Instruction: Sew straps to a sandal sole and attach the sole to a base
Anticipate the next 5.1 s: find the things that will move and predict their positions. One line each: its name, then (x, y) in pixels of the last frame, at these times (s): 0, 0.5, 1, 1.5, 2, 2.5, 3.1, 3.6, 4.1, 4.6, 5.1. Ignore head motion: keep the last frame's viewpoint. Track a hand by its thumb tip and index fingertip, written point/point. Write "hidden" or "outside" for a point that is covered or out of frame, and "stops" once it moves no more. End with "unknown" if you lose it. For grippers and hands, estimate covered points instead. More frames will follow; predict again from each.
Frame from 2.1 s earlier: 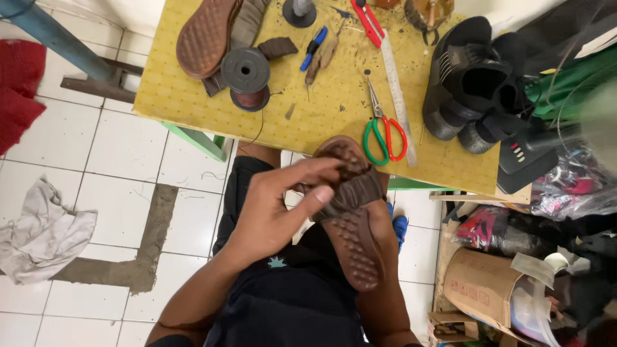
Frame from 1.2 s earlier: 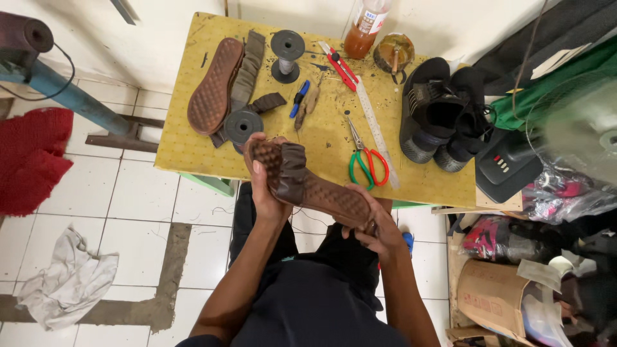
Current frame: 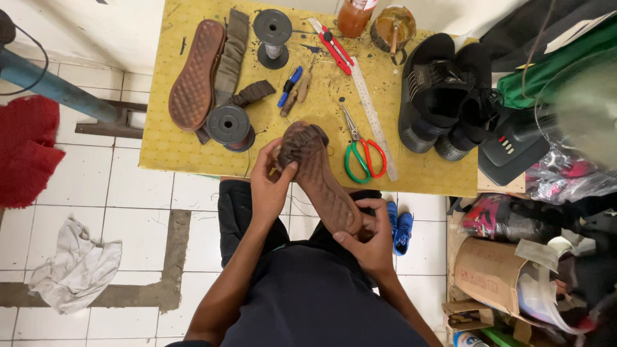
brown sandal with ruched strap: (320, 183) (312, 183) (341, 175) (350, 170) (360, 171) (348, 168) (338, 166) (300, 165) (315, 206) (322, 221) (323, 226)
left hand: (294, 162)/(281, 138) (285, 159)/(275, 175) (314, 170)/(314, 169) (330, 167)/(328, 163) (336, 173)/(336, 171) (328, 164)/(316, 171) (320, 156)/(316, 160) (302, 159)/(317, 159) (314, 181)/(354, 180) (322, 201)/(330, 241) (324, 205)/(363, 202)
right hand: (334, 233)/(358, 203) (346, 239)/(355, 233) (388, 223)/(393, 239) (393, 220)/(397, 234) (414, 232)/(403, 238) (390, 219)/(399, 233) (376, 220)/(396, 233) (337, 245)/(359, 211) (369, 208)/(358, 203) (351, 210)/(345, 201) (353, 211)/(351, 208)

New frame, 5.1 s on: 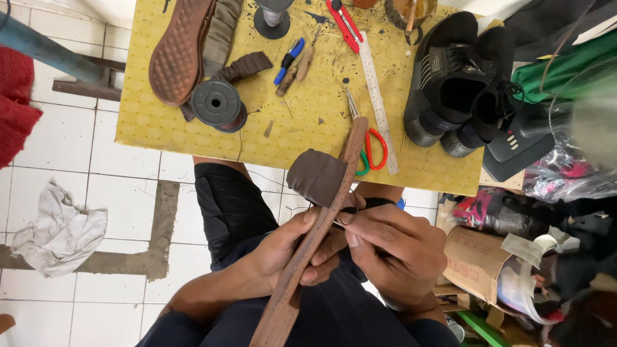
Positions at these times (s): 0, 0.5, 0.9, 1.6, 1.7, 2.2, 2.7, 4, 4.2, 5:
brown sandal with ruched strap: (313, 231) (317, 232) (324, 230) (334, 222) (335, 221) (331, 208) (294, 204) (287, 198) (289, 195) (294, 200)
left hand: (316, 210)/(359, 206) (320, 217)/(341, 232) (335, 223)/(339, 211) (356, 230)/(337, 240) (357, 229)/(333, 238) (344, 207)/(343, 187) (291, 190)/(284, 194) (288, 179)/(292, 179) (285, 180)/(287, 175) (305, 185)/(293, 174)
right hand: (348, 224)/(346, 221) (351, 222)/(347, 221) (363, 226)/(365, 226) (376, 230)/(373, 221) (375, 230)/(374, 219) (360, 206)/(364, 192) (312, 179)/(310, 183) (307, 183)/(305, 187) (306, 180)/(305, 187) (342, 184)/(340, 190)

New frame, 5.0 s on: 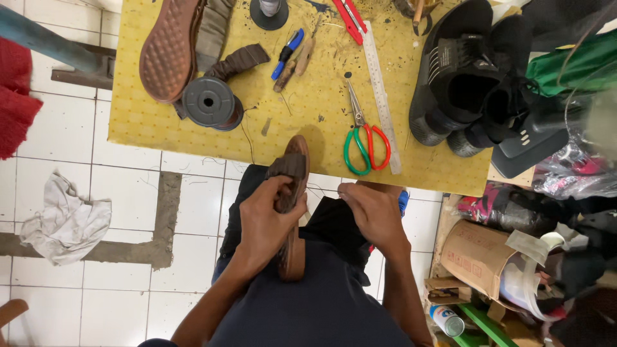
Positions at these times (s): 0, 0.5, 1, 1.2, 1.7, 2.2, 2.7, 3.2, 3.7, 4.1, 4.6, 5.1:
left hand: (303, 193)/(290, 181) (281, 194)/(291, 184) (294, 182)/(286, 187) (298, 184)/(289, 187) (285, 190)/(287, 191) (279, 192)/(284, 190) (281, 192)/(286, 189) (251, 204)/(265, 197) (248, 202)/(237, 213) (281, 187)/(280, 179) (282, 189)/(282, 182) (291, 192)/(282, 182)
right hand: (342, 191)/(340, 197) (322, 184)/(319, 192) (314, 189)/(309, 198) (316, 194)/(313, 203) (316, 187)/(307, 182) (305, 202)/(302, 195) (312, 191)/(308, 186) (280, 192)/(305, 207) (293, 201)/(306, 194) (310, 182)/(316, 160) (303, 177)/(302, 167) (305, 175)/(299, 168)

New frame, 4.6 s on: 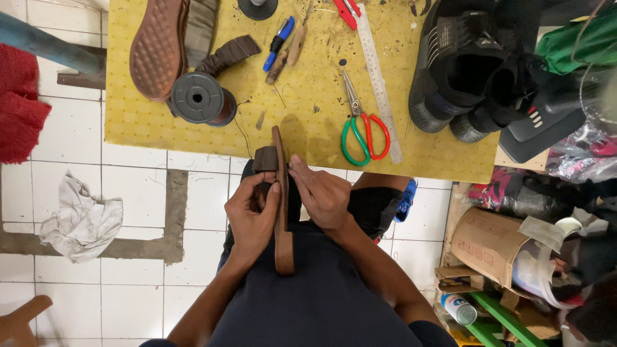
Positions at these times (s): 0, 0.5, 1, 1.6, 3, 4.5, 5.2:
brown sandal with ruched strap: (281, 200) (282, 200) (278, 201) (279, 201) (284, 200) (303, 136) (317, 136)
scissors with green and red handles: (360, 119) (360, 119) (360, 119) (360, 119) (360, 119) (357, 121) (350, 180)
left hand: (275, 184)/(274, 177) (284, 186)/(274, 176) (276, 188)/(266, 178) (268, 185)/(266, 178) (274, 185)/(271, 180) (305, 130)/(302, 136) (326, 129)/(323, 127)
right hand: (295, 170)/(293, 160) (298, 168)/(290, 161) (335, 179)/(346, 170) (293, 194)/(274, 185) (274, 192)/(301, 197) (360, 153)/(363, 122) (378, 180)/(333, 176)

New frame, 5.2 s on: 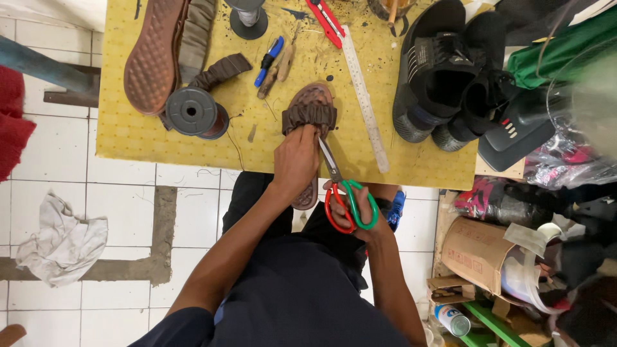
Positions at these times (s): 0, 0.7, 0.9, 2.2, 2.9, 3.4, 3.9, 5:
brown sandal with ruched strap: (308, 145) (309, 143) (308, 144) (309, 150) (311, 152) (312, 152) (323, 180) (343, 203)
scissors with green and red handles: (340, 186) (345, 180) (344, 181) (328, 194) (323, 186) (327, 187) (369, 152) (356, 124)
left hand: (316, 137)/(313, 136) (319, 136)/(317, 137) (320, 136)/(318, 138) (306, 148)/(297, 132) (294, 137)/(294, 139) (297, 135)/(294, 134) (311, 163)/(303, 138) (339, 216)/(340, 199)
right hand: (367, 185)/(324, 183) (376, 178)/(331, 180) (372, 180)/(330, 180) (344, 195)/(311, 191) (344, 184)/(314, 181) (341, 189)/(313, 187) (351, 162)/(362, 146) (339, 224)/(347, 211)

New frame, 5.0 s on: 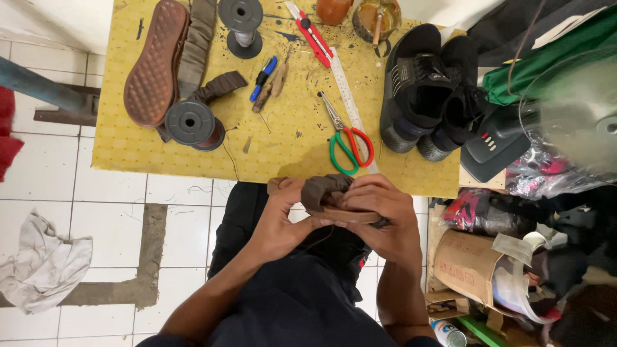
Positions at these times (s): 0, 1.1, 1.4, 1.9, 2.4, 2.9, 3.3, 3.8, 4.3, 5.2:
brown sandal with ruched strap: (335, 202) (323, 178) (335, 191) (323, 204) (312, 201) (321, 210) (318, 206) (303, 182) (308, 199) (309, 213)
left hand: (332, 216)/(332, 199) (324, 216)/(321, 193) (307, 205)/(287, 174) (310, 207)/(307, 207) (291, 191)/(300, 202) (300, 206)/(313, 209) (304, 195)/(308, 208) (302, 200)/(280, 156) (270, 182)/(323, 173) (312, 243)/(307, 166)
right hand: (332, 222)/(339, 210) (370, 197)/(387, 162) (366, 188)/(368, 166) (334, 196)/(337, 204) (337, 216)/(331, 184) (342, 200)/(332, 216) (338, 183)/(335, 208) (338, 186)/(333, 173) (324, 199)/(316, 207) (370, 196)/(325, 214)

